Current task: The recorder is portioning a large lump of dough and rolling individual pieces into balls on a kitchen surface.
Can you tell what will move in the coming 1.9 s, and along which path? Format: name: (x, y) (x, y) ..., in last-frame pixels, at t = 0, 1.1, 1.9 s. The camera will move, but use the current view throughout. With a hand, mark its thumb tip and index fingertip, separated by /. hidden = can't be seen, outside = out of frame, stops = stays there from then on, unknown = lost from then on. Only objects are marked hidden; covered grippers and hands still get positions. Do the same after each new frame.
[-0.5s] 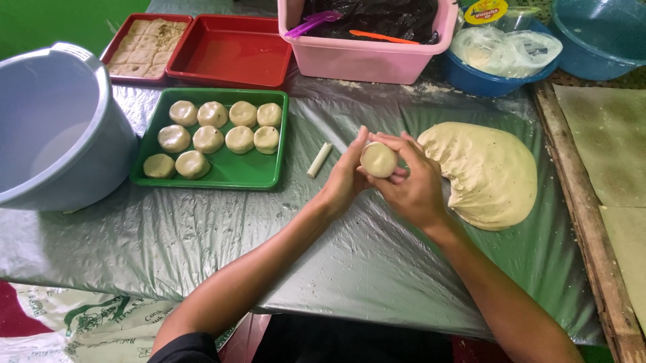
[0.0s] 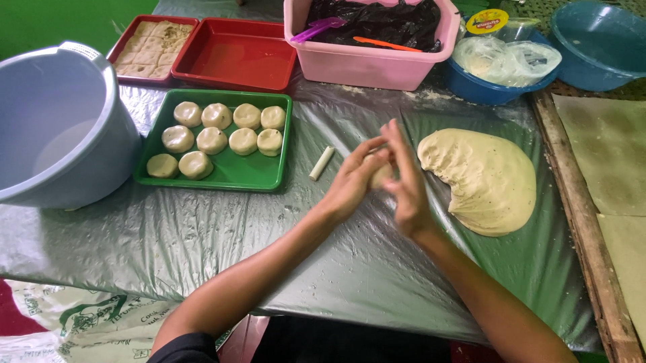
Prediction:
small dough ball: (382, 175) (346, 178) (369, 170)
left hand: (389, 148)/(391, 139) (318, 124)/(313, 85) (365, 146)/(336, 96)
right hand: (378, 177)/(388, 118) (356, 173)/(352, 132) (415, 150)/(378, 105)

